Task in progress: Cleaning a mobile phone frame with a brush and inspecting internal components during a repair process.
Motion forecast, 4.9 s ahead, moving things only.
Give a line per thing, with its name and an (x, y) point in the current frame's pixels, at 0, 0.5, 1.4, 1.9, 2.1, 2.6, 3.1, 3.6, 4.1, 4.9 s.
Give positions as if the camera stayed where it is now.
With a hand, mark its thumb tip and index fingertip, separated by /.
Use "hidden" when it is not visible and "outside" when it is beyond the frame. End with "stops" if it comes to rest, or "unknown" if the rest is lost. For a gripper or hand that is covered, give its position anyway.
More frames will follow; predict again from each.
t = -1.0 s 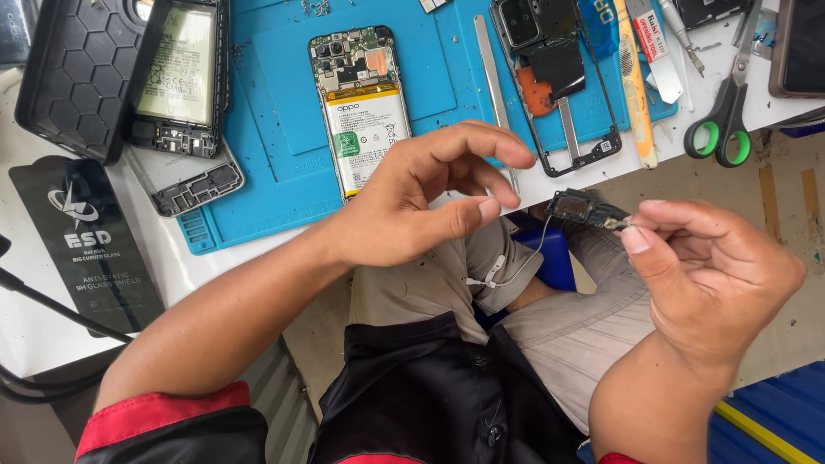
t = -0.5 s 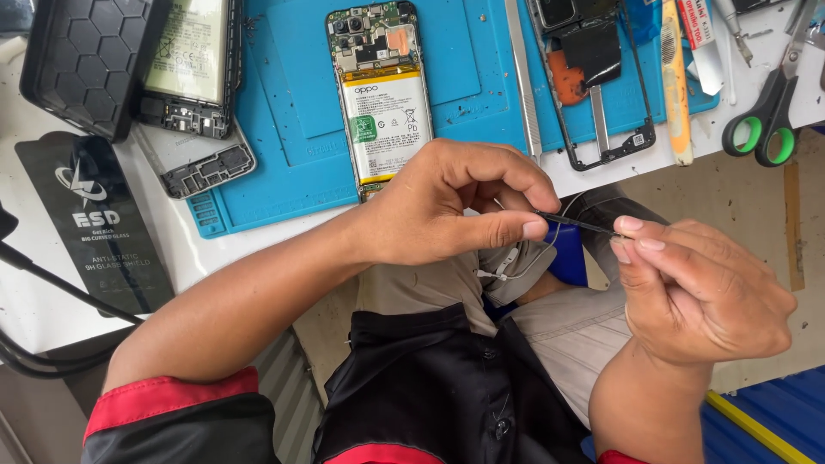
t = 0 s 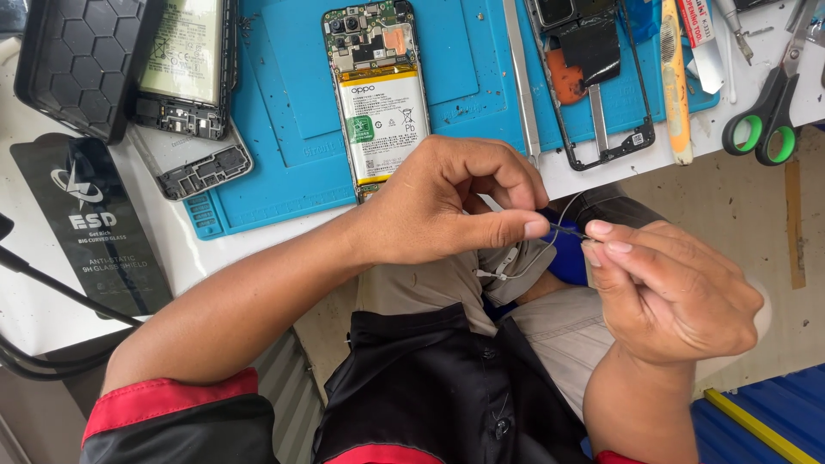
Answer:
small black speaker module: (570, 232) (558, 228) (556, 226) (550, 219) (543, 213) (548, 215) (548, 222) (580, 216) (450, 231) (465, 188)
left hand: (541, 227)/(533, 219) (528, 202)/(541, 202) (537, 213)/(537, 201) (526, 196)/(550, 179) (519, 193)/(547, 177) (521, 194)/(550, 181) (526, 205)/(552, 193) (457, 101)/(489, 65) (434, 79)/(412, 56) (393, 40)/(428, 32)
right hand: (594, 239)/(614, 245) (591, 237)/(616, 246) (589, 235)/(609, 246) (583, 237)/(608, 244) (579, 236)/(605, 240) (585, 238)/(609, 238) (567, 248)/(581, 241) (587, 258)/(596, 236) (494, 249)/(501, 236) (512, 220)/(507, 202)

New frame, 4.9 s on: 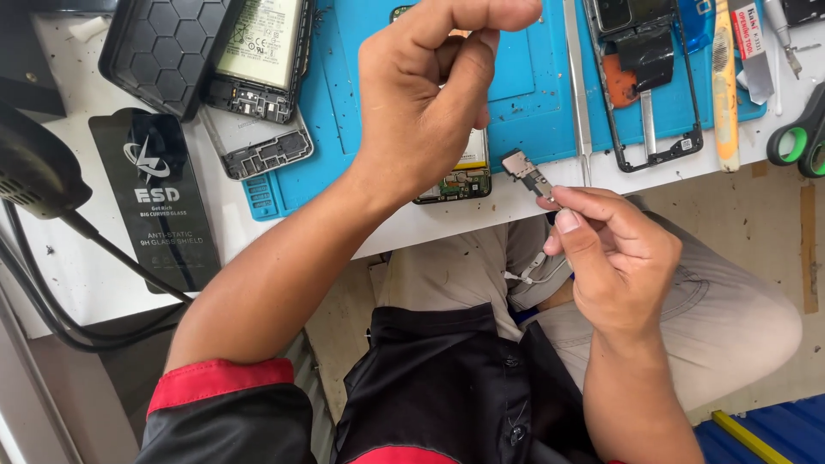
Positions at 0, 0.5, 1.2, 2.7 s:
small black speaker module: (528, 175) (446, 196) (451, 193) (498, 171)
black phone mid-frame with camera cover: (643, 73) (643, 73) (643, 73) (665, 27)
left hand: (484, 27)/(523, 19) (478, 30)/(514, 34) (480, 30)/(517, 34) (554, 94)/(565, 24)
right hand: (564, 212)/(559, 195) (507, 194)/(486, 191) (506, 183)/(481, 176) (611, 162)/(621, 158)

